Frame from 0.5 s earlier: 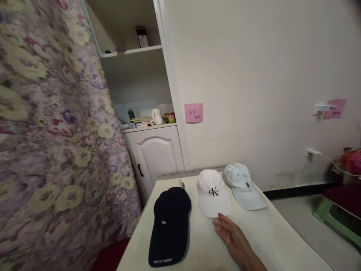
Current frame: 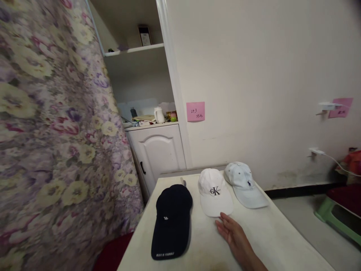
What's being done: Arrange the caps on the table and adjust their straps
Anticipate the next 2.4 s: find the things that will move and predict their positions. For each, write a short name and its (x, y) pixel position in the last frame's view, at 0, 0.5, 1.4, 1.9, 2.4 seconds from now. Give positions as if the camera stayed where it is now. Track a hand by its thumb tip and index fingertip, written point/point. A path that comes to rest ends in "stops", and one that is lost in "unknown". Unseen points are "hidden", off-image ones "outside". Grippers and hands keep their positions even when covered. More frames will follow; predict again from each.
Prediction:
dark navy baseball cap: (172, 219) (172, 219) (172, 219) (172, 219) (172, 212)
right hand: (223, 219)/(222, 216) (216, 229)/(217, 231) stops

